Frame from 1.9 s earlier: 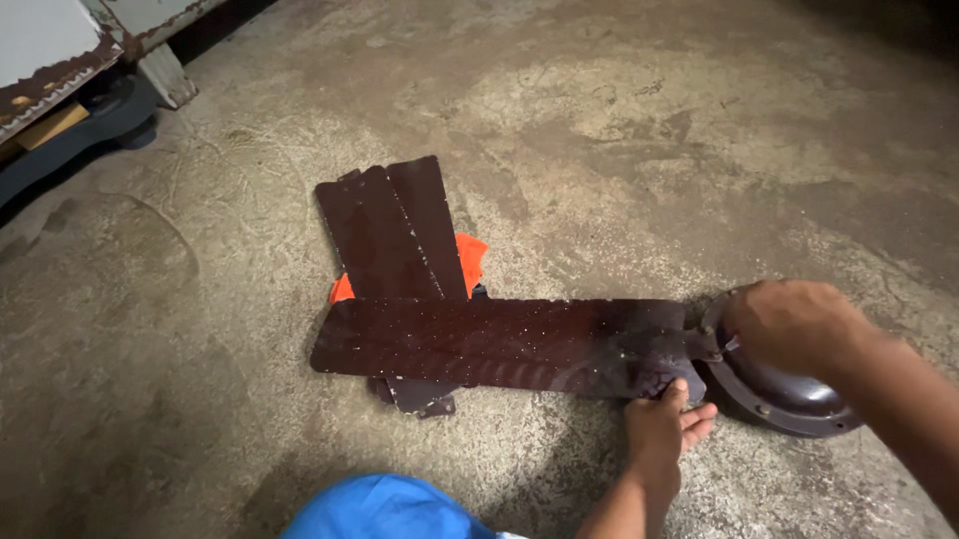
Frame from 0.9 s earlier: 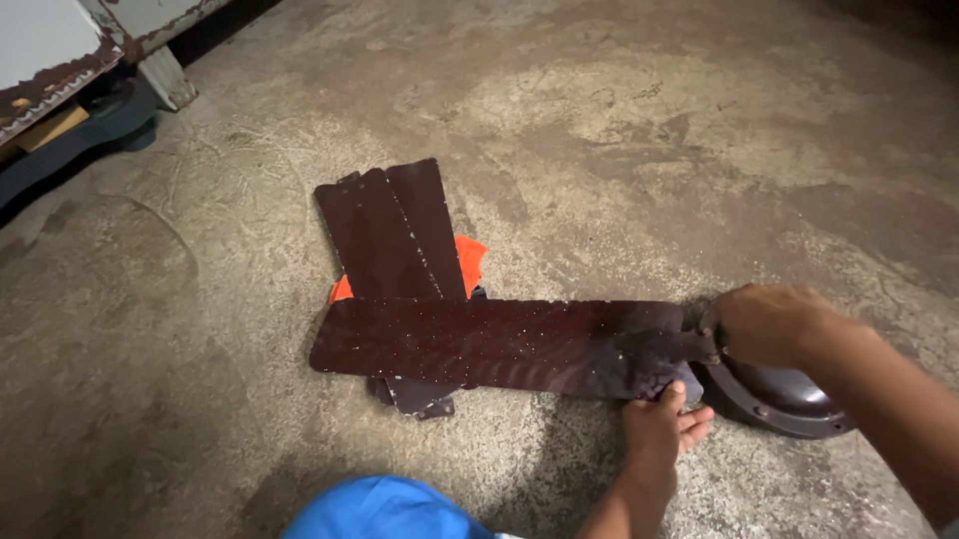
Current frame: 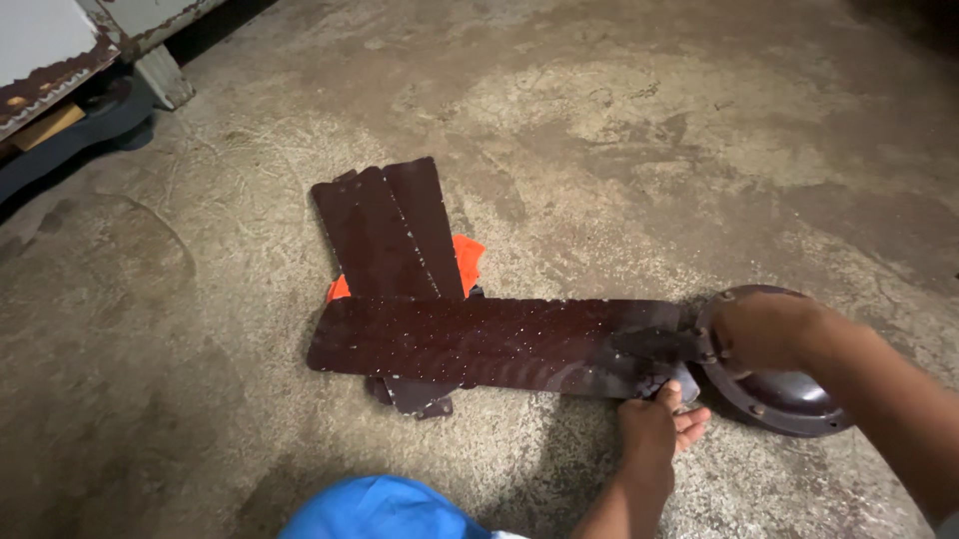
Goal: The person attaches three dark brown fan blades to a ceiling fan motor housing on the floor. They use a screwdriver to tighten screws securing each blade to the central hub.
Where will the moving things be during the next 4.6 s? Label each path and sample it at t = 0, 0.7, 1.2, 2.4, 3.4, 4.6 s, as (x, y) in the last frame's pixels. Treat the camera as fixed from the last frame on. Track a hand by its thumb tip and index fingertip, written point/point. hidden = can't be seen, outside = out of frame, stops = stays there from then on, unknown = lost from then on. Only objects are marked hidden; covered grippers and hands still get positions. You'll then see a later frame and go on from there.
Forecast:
small silver screwdriver: (725, 353) (735, 351) (739, 342) (720, 341) hidden (728, 308)
left hand: (675, 380)/(683, 396) (680, 378)/(694, 389) (709, 421)/(698, 351) (715, 431)/(695, 365) (717, 442)/(696, 367) (719, 427)/(696, 359)
right hand: (727, 364)/(718, 349) (751, 367)/(728, 359) (751, 326)/(734, 330) (720, 316)/(725, 322) (727, 334)/(727, 337) (743, 311)/(731, 307)

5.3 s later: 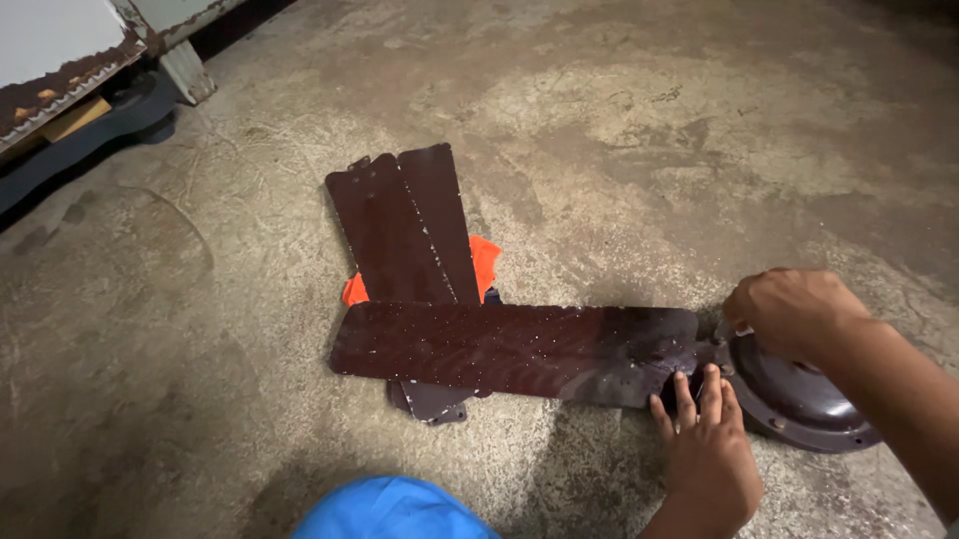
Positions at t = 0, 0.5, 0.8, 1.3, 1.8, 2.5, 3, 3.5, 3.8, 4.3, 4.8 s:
right hand: (756, 319)/(731, 318) (747, 320)/(736, 320) (743, 315)/(757, 324) (748, 328)/(723, 328) (730, 346)/(728, 337) (752, 338)/(777, 365) (763, 334)/(745, 332) (752, 324)/(766, 320) (760, 334)/(740, 334) (750, 323)/(765, 326) (767, 316)/(755, 314)

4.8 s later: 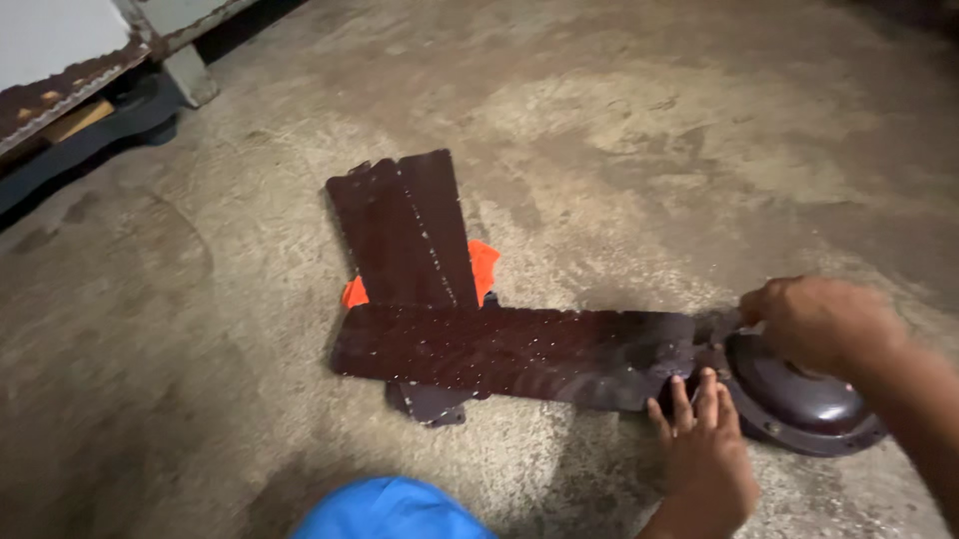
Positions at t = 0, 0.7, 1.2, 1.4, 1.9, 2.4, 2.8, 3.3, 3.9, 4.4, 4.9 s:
small silver screwdriver: (752, 329) (746, 342) (736, 341) (732, 339) (728, 340) (736, 336) (741, 342) (740, 342) (741, 340) (733, 343) (749, 356)
right hand: (764, 323)/(753, 321) (761, 331)/(739, 335) (749, 321)/(734, 328) (735, 317)/(736, 329) (722, 322)/(746, 329) (748, 322)/(763, 331) (757, 339)/(731, 340) (755, 325)/(731, 331) (756, 329)/(731, 329) (742, 322)/(749, 328) (758, 342)/(740, 346)

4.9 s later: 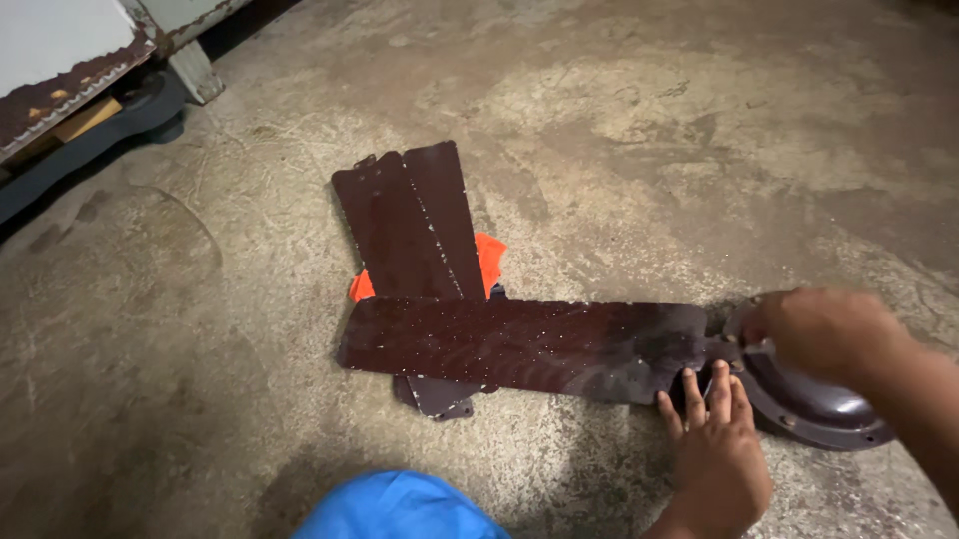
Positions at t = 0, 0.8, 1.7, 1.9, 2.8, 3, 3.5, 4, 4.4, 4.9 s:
small silver screwdriver: (758, 347) (755, 359) (749, 360) (747, 361) (740, 363) hidden hidden hidden hidden hidden
right hand: (767, 332)/(749, 337) (767, 336)/(753, 349) (759, 340)/(774, 361) (754, 339)/(762, 355) (751, 333)/(754, 351) (752, 338)/(751, 349) (752, 338)/(763, 356) stops

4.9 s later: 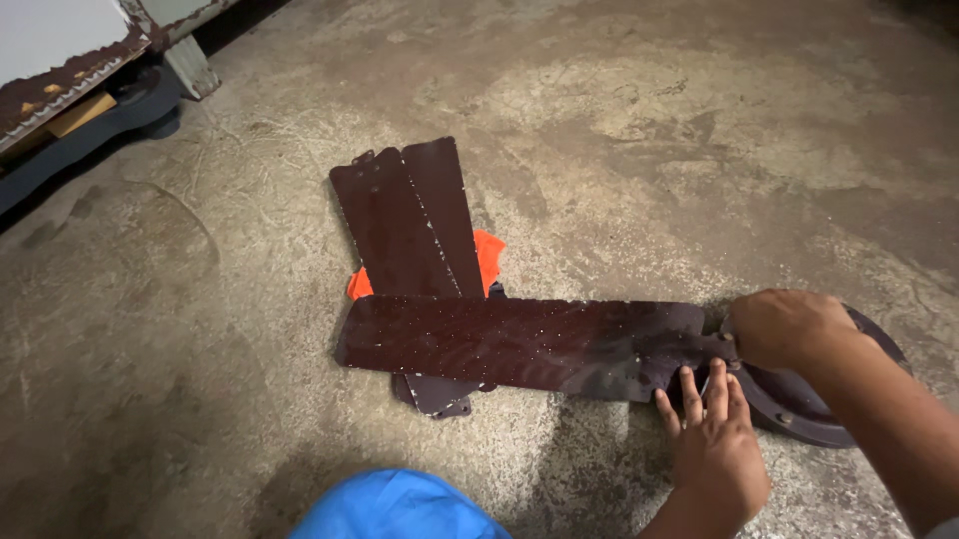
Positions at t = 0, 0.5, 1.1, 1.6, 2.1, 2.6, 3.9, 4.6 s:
small silver screwdriver: hidden hidden (756, 328) (750, 328) (748, 326) (743, 329) (677, 322) (682, 346)
dark brown speckled fan blade: (524, 344) (524, 344) (524, 344) (524, 344) (524, 344) (524, 344) (524, 344) (534, 327)
left hand: (746, 456)/(722, 375) (747, 455)/(721, 374) (748, 446)/(723, 375) (748, 455)/(722, 376) (748, 451)/(724, 376) (749, 450)/(722, 374) (674, 332)/(677, 319) (689, 356)/(695, 334)
right hand: (755, 332)/(762, 346) (756, 333)/(763, 345) (776, 320)/(743, 319) (767, 317)/(738, 321) (767, 321)/(737, 319) (759, 310)/(761, 320) (825, 415)/(837, 393) (742, 330)/(743, 329)

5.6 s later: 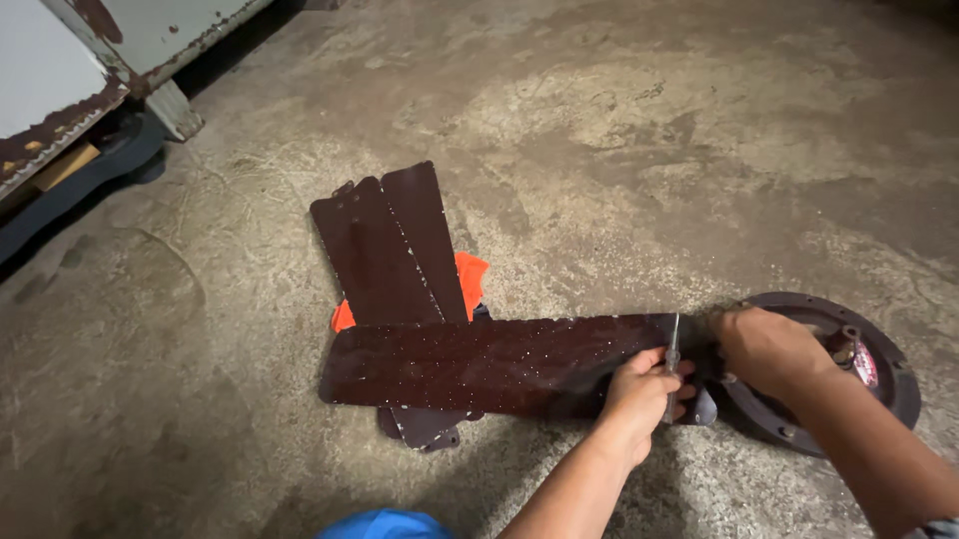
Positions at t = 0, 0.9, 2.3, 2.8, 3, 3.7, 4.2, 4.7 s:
small silver screwdriver: (671, 364) (672, 357) (666, 336) (717, 345) (727, 354) (734, 351) (733, 324) (732, 331)
dark brown speckled fan blade: (514, 368) (511, 372) (523, 370) (545, 374) (545, 373) (526, 378) (521, 372) (528, 379)
left hand: (676, 383)/(680, 357) (673, 385)/(678, 357) (690, 354)/(685, 356) (729, 367)/(714, 357) (741, 373)/(723, 364) (743, 362)/(723, 361) (730, 341)/(714, 344) (736, 345)/(720, 344)
right hand: (729, 344)/(728, 342) (721, 346)/(727, 345) (785, 421)/(790, 362) (781, 495)/(801, 373) (779, 498)/(803, 374) (768, 499)/(794, 374) stops

